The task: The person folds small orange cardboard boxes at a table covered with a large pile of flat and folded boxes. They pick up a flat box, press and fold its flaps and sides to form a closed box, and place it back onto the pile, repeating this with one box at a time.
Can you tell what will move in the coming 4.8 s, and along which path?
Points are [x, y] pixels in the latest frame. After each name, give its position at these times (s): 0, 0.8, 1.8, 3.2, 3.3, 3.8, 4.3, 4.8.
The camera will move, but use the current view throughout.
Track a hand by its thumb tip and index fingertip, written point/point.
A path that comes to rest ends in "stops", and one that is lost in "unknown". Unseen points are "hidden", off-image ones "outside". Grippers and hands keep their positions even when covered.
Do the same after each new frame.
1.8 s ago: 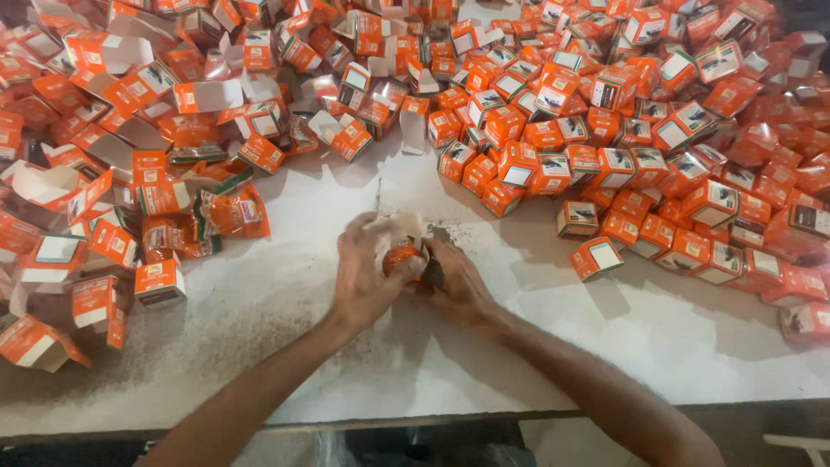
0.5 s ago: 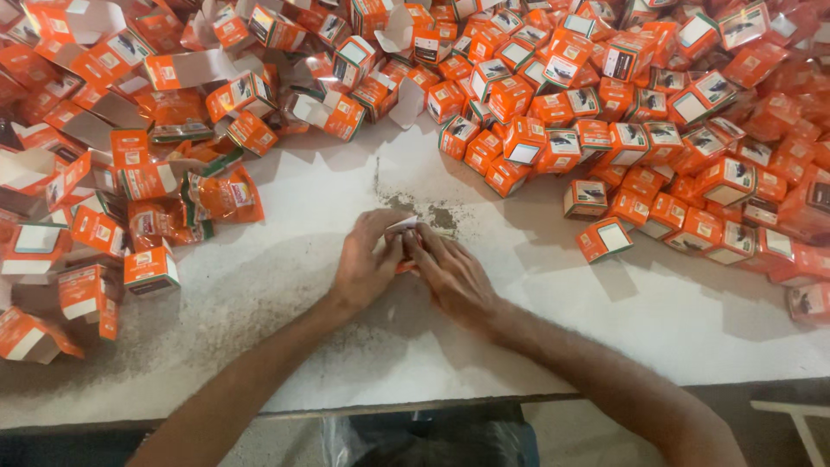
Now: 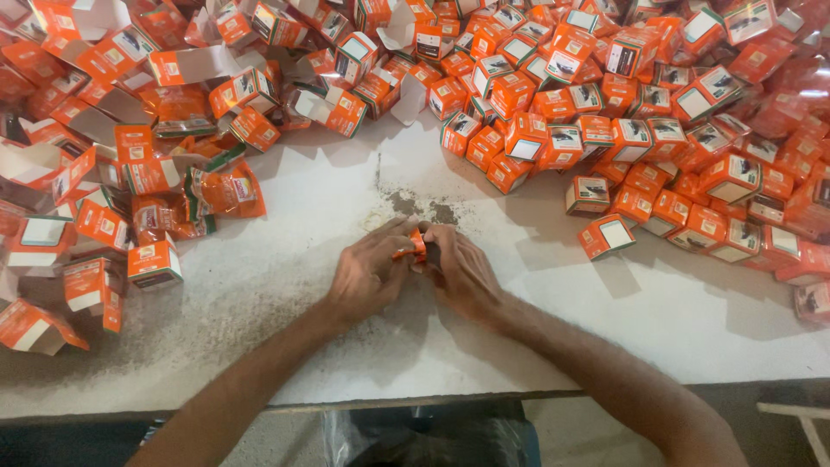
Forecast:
small orange cardboard box: [418, 246] [493, 106] [483, 107] stops
small orange cardboard box: [342, 113] [385, 122] [415, 223] [411, 233] [409, 236] [408, 236] [405, 239] [413, 240]
orange plastic packet: [296, 105] [296, 105] [322, 125] [410, 234] [407, 235] hidden hidden hidden
left hand: [404, 258]/[412, 242] [391, 160]/[386, 123] [325, 147]/[337, 121] [401, 230]/[391, 200] [402, 230]/[402, 208] [398, 238]/[401, 225] [391, 230]/[404, 221] [401, 259]/[407, 237]
right hand: [420, 266]/[429, 233] [433, 216]/[466, 159] [415, 248]/[423, 206] [410, 265]/[413, 226] [410, 265]/[418, 220] [414, 262]/[411, 224] [412, 263]/[410, 235] [421, 259]/[437, 223]

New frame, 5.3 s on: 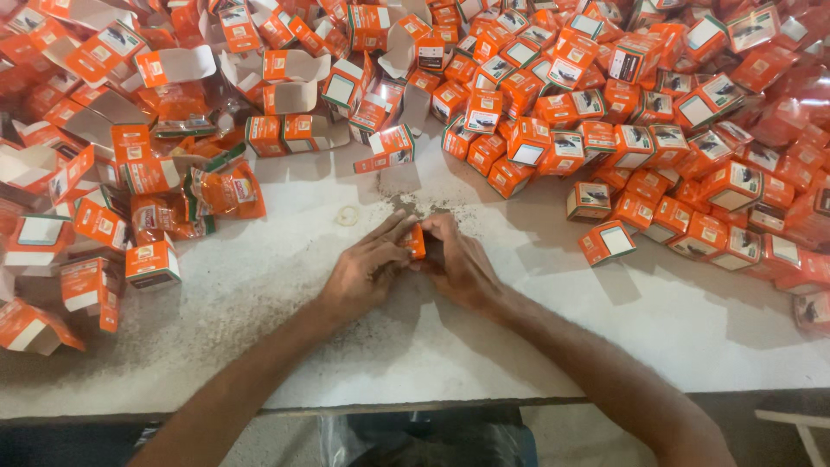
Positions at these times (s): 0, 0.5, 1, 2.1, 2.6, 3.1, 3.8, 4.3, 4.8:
small orange cardboard box: [415, 243] [502, 133] [529, 139] stops
small orange cardboard box: [390, 147] [390, 147] [428, 226] [413, 247] [405, 245] [404, 246] [415, 249] [530, 83] [545, 68]
small orange cardboard box: [265, 135] [265, 135] [265, 135] [265, 135] [265, 135] [265, 135] [265, 135] [265, 135] [424, 230]
orange plastic packet: [228, 191] [228, 191] [228, 191] [409, 245] [405, 242] hidden hidden hidden hidden
orange plastic packet: hidden hidden hidden [212, 156] [212, 156] [212, 156] [212, 156] [212, 156] [260, 180]
left hand: [402, 263]/[406, 256] [380, 185]/[373, 155] [318, 218]/[312, 175] [408, 247]/[407, 233] [401, 236]/[408, 222] [399, 244]/[405, 233] [414, 278]/[404, 264] [347, 130]/[341, 103] [277, 161]/[263, 134]
right hand: [418, 264]/[429, 224] [458, 195]/[495, 142] [419, 257]/[430, 206] [407, 276]/[413, 233] [411, 275]/[423, 225] [415, 273]/[411, 235] [420, 272]/[429, 234] [442, 215]/[488, 153] [420, 254]/[426, 213]

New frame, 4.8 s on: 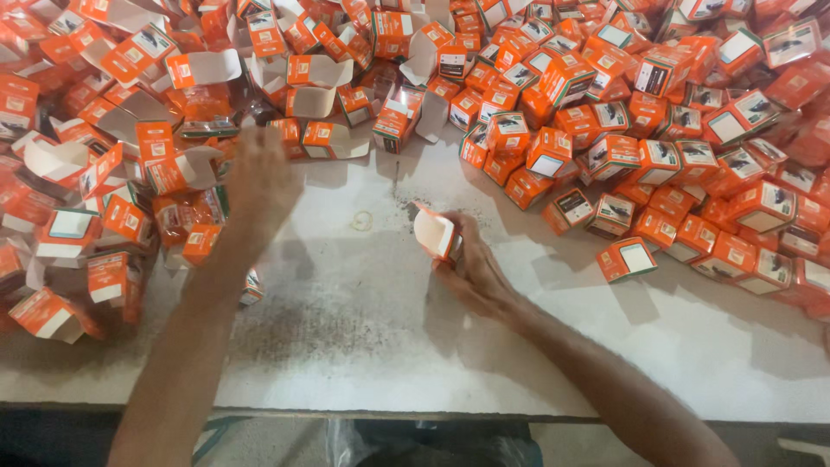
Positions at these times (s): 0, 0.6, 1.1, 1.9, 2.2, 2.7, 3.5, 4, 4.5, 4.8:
small orange cardboard box: [438, 237] [435, 253] [431, 258] [427, 250] [423, 250] [418, 257] [428, 262] [543, 94] hidden hidden
small orange cardboard box: [314, 137] [314, 137] [314, 137] [314, 137] [314, 137] [314, 137] [314, 137] [373, 188] [435, 241] [615, 120]
small orange cardboard box: hidden [348, 134] [348, 134] [348, 134] [348, 134] [348, 134] [348, 134] [348, 134] [348, 134] [386, 171]
orange plastic packet: [280, 183] [332, 213] [424, 245] [419, 244] [415, 247] hidden hidden hidden hidden hidden
left hand: [297, 163]/[285, 137] [341, 234]/[325, 206] [424, 285]/[429, 248] [423, 248]/[408, 222] [422, 250]/[419, 233] [413, 247]/[419, 239] [414, 289]/[414, 275] [332, 162]/[313, 114] [395, 254]/[402, 197] [376, 182]/[384, 140]
right hand: [433, 261]/[441, 220] [437, 281]/[435, 245] [433, 287]/[432, 245] [426, 280]/[437, 227] [432, 280]/[432, 234] [429, 281]/[429, 255] [434, 286]/[436, 231] [469, 206]/[512, 153] [427, 261]/[437, 209] [492, 194]/[537, 150]

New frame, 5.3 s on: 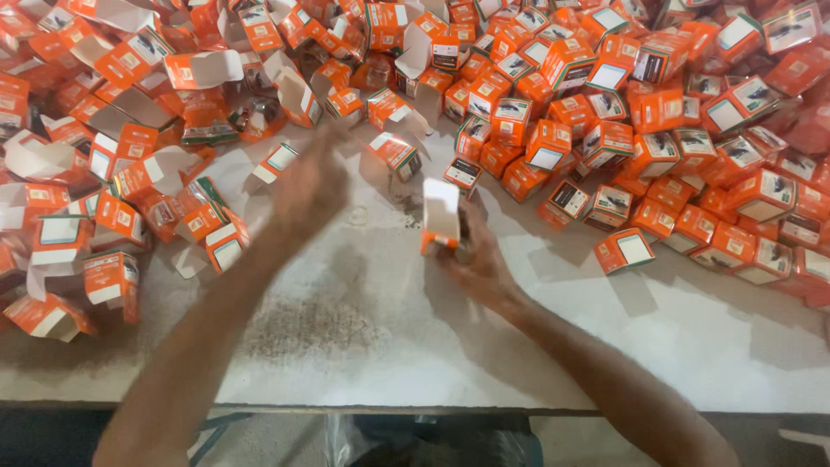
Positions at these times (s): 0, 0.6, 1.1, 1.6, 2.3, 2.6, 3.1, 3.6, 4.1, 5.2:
small orange cardboard box: [441, 223] [417, 254] [424, 246] [416, 247] [412, 248] [416, 253] [423, 249] [459, 175] hidden hidden
small orange cardboard box: [393, 156] [393, 156] [393, 156] [393, 156] [393, 156] [393, 156] [393, 156] [393, 156] [401, 156] [425, 249]
orange plastic packet: [259, 119] [312, 109] [420, 248] [409, 246] hidden hidden hidden hidden hidden hidden
left hand: [346, 173]/[350, 131] [328, 141]/[307, 111] [415, 271]/[420, 241] [418, 247]/[408, 226] [395, 240]/[410, 233] [410, 245]/[411, 233] [414, 272]/[413, 253] [388, 265]/[378, 235] [421, 176]/[394, 125] [316, 142]/[303, 116]
right hand: [429, 248]/[437, 202] [420, 281]/[421, 235] [422, 278]/[424, 238] [421, 279]/[428, 227] [428, 275]/[416, 236] [429, 272]/[427, 245] [424, 273]/[433, 238] [439, 197]/[457, 152] [463, 137]/[476, 92] [429, 280]/[432, 239]

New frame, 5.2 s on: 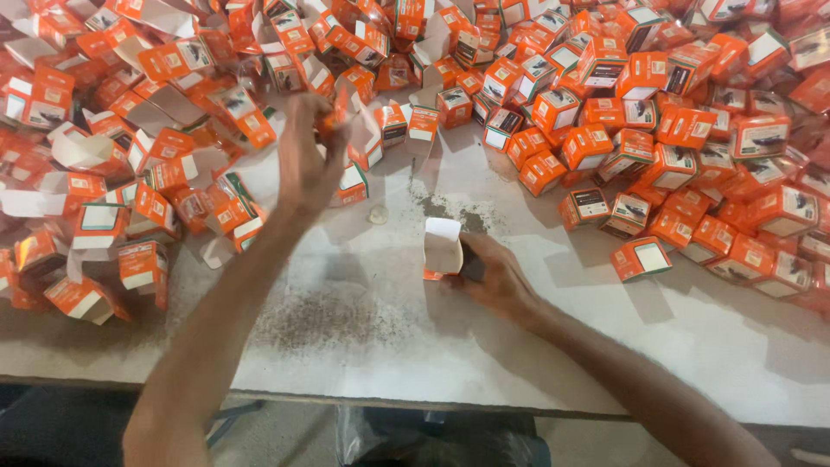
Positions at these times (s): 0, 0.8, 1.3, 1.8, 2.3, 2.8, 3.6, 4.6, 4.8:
small orange cardboard box: [444, 252] [438, 256] [429, 257] [432, 261] [442, 262] [516, 154] [489, 165] stops
small orange cardboard box: [348, 184] [348, 184] [348, 184] [348, 184] [348, 184] [348, 184] [440, 233] [435, 253] [434, 248]
orange plastic packet: [332, 121] [430, 252] [424, 253] hidden hidden hidden hidden hidden hidden
orange plastic packet: [396, 73] [396, 73] [396, 73] [396, 73] [396, 73] [396, 73] [404, 80] [429, 253] [425, 250]
left hand: [343, 145]/[333, 120] [429, 256]/[425, 239] [426, 251]/[430, 244] [426, 254]/[428, 235] [430, 280]/[432, 269] [356, 208]/[340, 171] [408, 101]/[409, 46] [429, 260]/[428, 248] [424, 250]/[406, 223]
right hand: [445, 282]/[450, 242] [441, 290]/[444, 250] [448, 284]/[440, 246] [449, 285]/[448, 259] [447, 288]/[455, 243] [466, 224]/[492, 171] [434, 276]/[440, 233] [437, 285]/[437, 243] [441, 279]/[447, 229]

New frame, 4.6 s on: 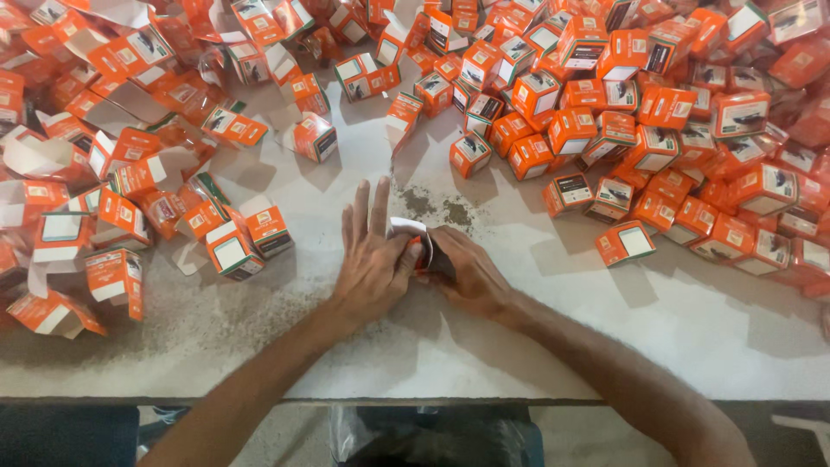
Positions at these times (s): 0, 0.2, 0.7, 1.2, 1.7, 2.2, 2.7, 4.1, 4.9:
small orange cardboard box: [415, 249] [414, 243] [412, 246] [424, 254] [418, 248] [465, 158] [496, 178] stops
small orange cardboard box: [403, 115] [403, 115] [403, 115] [403, 115] [403, 115] [443, 173] [423, 225] [430, 212] [439, 237]
left hand: [413, 253]/[411, 241] [407, 243]/[388, 216] [386, 229]/[406, 233] [417, 273]/[419, 252] [406, 276]/[412, 254] [430, 165]/[428, 147] [351, 24]/outside [314, 41]/[300, 40] [377, 100]/[377, 56]
right hand: [422, 278]/[420, 236] [426, 272]/[429, 221] [424, 271]/[420, 241] [435, 272]/[444, 234] [429, 263]/[430, 225] [451, 213]/[459, 166] [447, 257]/[433, 207] [449, 247]/[438, 194] [434, 265]/[444, 222]

